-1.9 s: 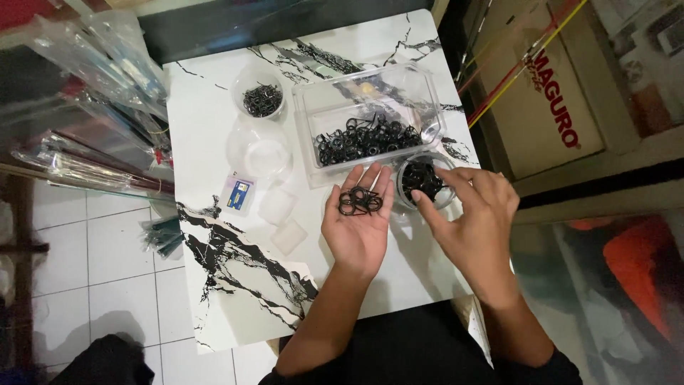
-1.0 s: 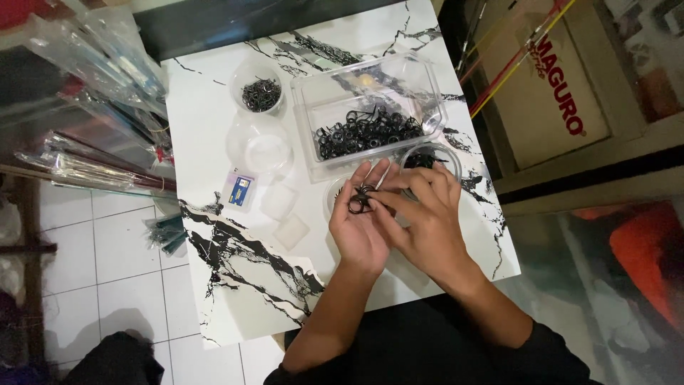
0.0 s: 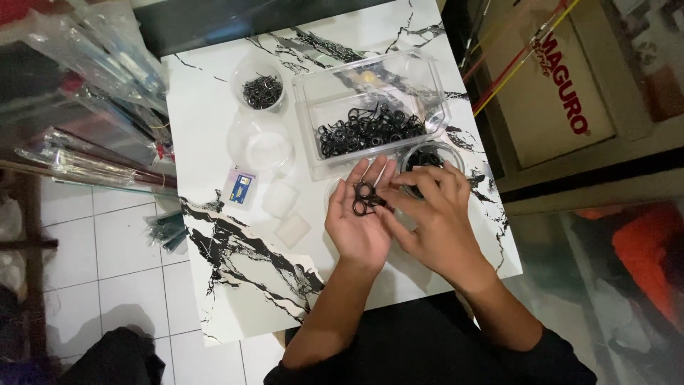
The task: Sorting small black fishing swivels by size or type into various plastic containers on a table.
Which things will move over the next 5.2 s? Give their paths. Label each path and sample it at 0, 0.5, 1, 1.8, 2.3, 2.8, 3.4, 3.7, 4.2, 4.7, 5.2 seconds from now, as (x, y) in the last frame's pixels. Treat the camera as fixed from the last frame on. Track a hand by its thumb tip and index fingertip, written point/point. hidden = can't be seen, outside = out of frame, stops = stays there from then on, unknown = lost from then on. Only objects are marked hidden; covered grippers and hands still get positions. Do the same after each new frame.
small bunch of large black ring guides: (367, 199) (366, 201) (369, 203) (368, 200) (367, 200) (364, 199) (366, 199) (367, 197) (367, 193) (383, 191) hidden
left hand: (341, 182)/(364, 162) (342, 185)/(366, 163) (342, 184)/(366, 167) (343, 181)/(368, 162) (345, 181)/(368, 163) (341, 181)/(365, 163) (343, 182)/(371, 158) (342, 182)/(368, 160) (340, 181)/(368, 159) (337, 185)/(364, 159) (271, 176)/(287, 148)
right hand: (381, 211)/(381, 198) (379, 214)/(377, 205) (392, 209)/(388, 202) (386, 216)/(385, 210) (397, 208)/(394, 203) (434, 174)/(433, 166) (388, 221)/(385, 216) (393, 221)/(388, 215) (417, 206)/(413, 180) (403, 214)/(397, 208) (409, 194)/(422, 174)

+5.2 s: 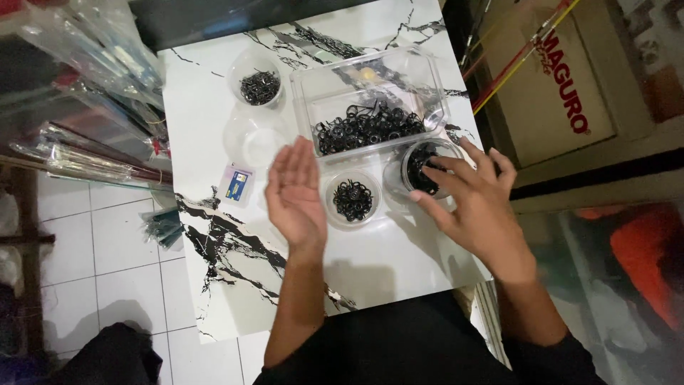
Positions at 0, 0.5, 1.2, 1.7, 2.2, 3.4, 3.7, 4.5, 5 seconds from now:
handful of mixed black ring guides: hidden hidden hidden (328, 140) (329, 146) (332, 132) (333, 130) (337, 93) (336, 115)
left hand: (270, 174)/(287, 146) (301, 137)/(310, 125) (306, 131)/(310, 121) (306, 135)/(312, 128) (304, 135)/(310, 126) (303, 133)/(313, 124) (302, 133)/(312, 124) (292, 113)/(294, 105) (316, 99)/(324, 103)
right hand: (409, 194)/(422, 174) (428, 157)/(423, 146) (346, 134)/(335, 104) (324, 157)/(322, 137) (325, 155)/(325, 148) (324, 127)/(326, 130) (325, 130)/(326, 134) (324, 99)/(322, 101) (322, 110)/(318, 110)

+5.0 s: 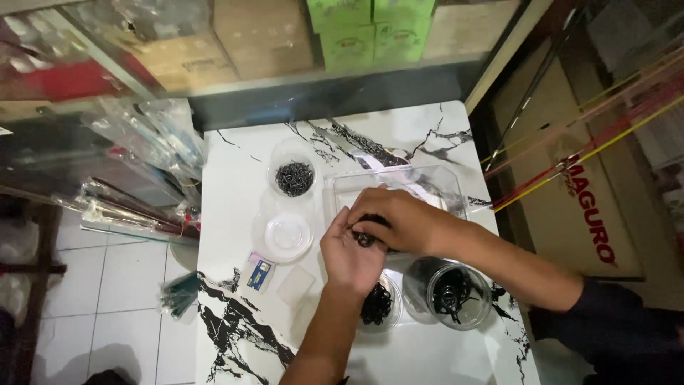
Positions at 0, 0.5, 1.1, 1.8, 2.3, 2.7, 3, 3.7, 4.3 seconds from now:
handful of mixed black ring guides: (368, 229) (359, 239) (331, 245) (317, 253) (316, 252) (315, 253) (318, 251) (376, 263) (371, 296)
left hand: (349, 205)/(356, 212) (352, 211)/(366, 197) (315, 226)/(329, 215) (301, 234)/(319, 220) (300, 232)/(319, 219) (299, 233)/(318, 219) (300, 231)/(320, 215) (361, 229)/(377, 226) (359, 269)/(382, 256)
right hand: (356, 229)/(352, 227) (356, 241)/(339, 236) (358, 198)/(349, 196) (348, 254)/(342, 241) (352, 258)/(357, 249) (349, 247)/(351, 249) (348, 232)/(349, 232) (367, 257)/(361, 247) (408, 307)/(401, 287)

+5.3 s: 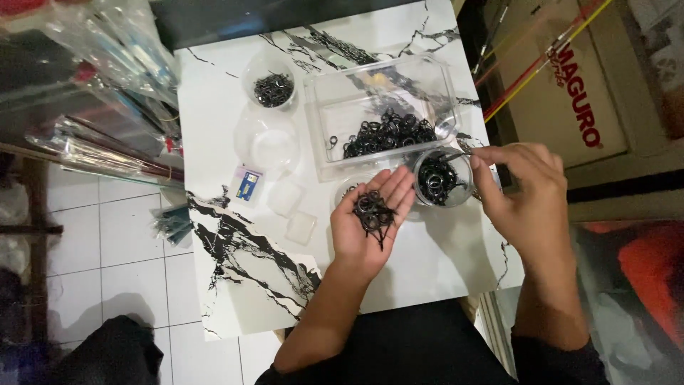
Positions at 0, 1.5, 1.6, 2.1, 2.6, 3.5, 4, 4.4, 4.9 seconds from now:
handful of mixed black ring guides: (373, 213) (363, 214) (357, 216) (325, 256) (323, 258) (328, 242) (334, 240) (338, 240) (327, 241)
left hand: (364, 186)/(388, 173) (348, 193)/(367, 179) (343, 197)/(360, 182) (308, 238)/(324, 223) (306, 241)/(322, 225) (310, 224)/(332, 198) (318, 221)/(340, 197) (318, 222)/(342, 200) (309, 222)/(331, 201)
right hand: (475, 163)/(475, 158) (400, 205)/(399, 193) (409, 213)/(406, 204) (397, 259)/(393, 245) (384, 251)/(383, 239) (346, 234)/(345, 224) (347, 216)/(347, 214) (349, 210)/(347, 209) (362, 196)/(358, 190)

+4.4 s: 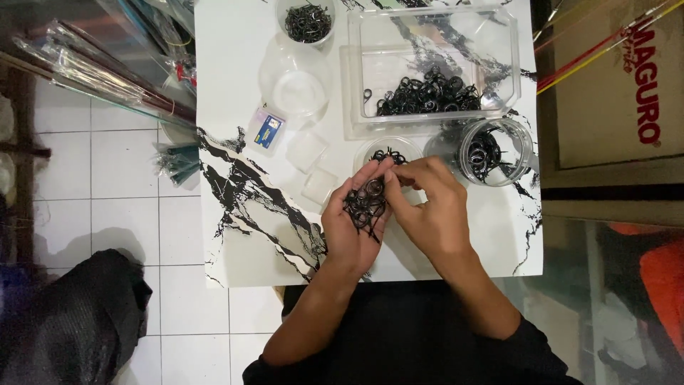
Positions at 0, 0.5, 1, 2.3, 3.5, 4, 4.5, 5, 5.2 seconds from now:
handful of mixed black ring guides: (366, 203) (355, 204) (363, 197) (399, 187) (355, 191) (356, 189) (357, 189) (359, 190) (368, 189)
left hand: (348, 182)/(375, 161) (338, 180)/(364, 161) (346, 171)/(375, 151) (388, 156)/(419, 134) (338, 170)/(365, 146) (342, 167)/(368, 143) (345, 168)/(373, 147) (348, 169)/(376, 149) (355, 168)/(383, 149)
right hand: (390, 173)/(389, 171) (409, 159)/(407, 151) (402, 178)/(401, 170) (439, 188)/(437, 181) (380, 184)/(387, 164) (383, 196)/(378, 191) (381, 200)/(377, 191) (391, 186)/(383, 183) (407, 182)/(402, 181)

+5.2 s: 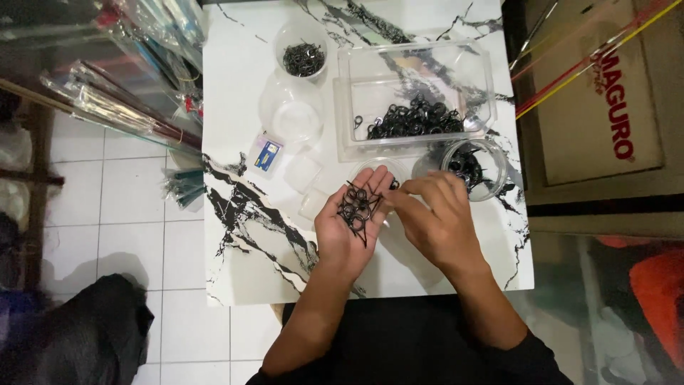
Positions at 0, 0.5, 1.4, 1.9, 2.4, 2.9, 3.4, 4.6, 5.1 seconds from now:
handful of mixed black ring guides: (358, 206) (402, 196) (352, 213) (343, 214) (334, 214) stops
left hand: (345, 188)/(371, 169) (395, 171)/(425, 155) (344, 189)/(368, 169) (329, 194)/(355, 174) (320, 192)/(343, 172) (321, 191)/(346, 171) stops
right hand: (392, 199)/(386, 197) (452, 196)/(456, 179) (362, 203)/(368, 195) (360, 195)/(364, 193) (350, 202)/(349, 190) (360, 194)/(362, 188) (348, 209)/(344, 198) (367, 199)/(366, 194) (354, 218)/(346, 214)

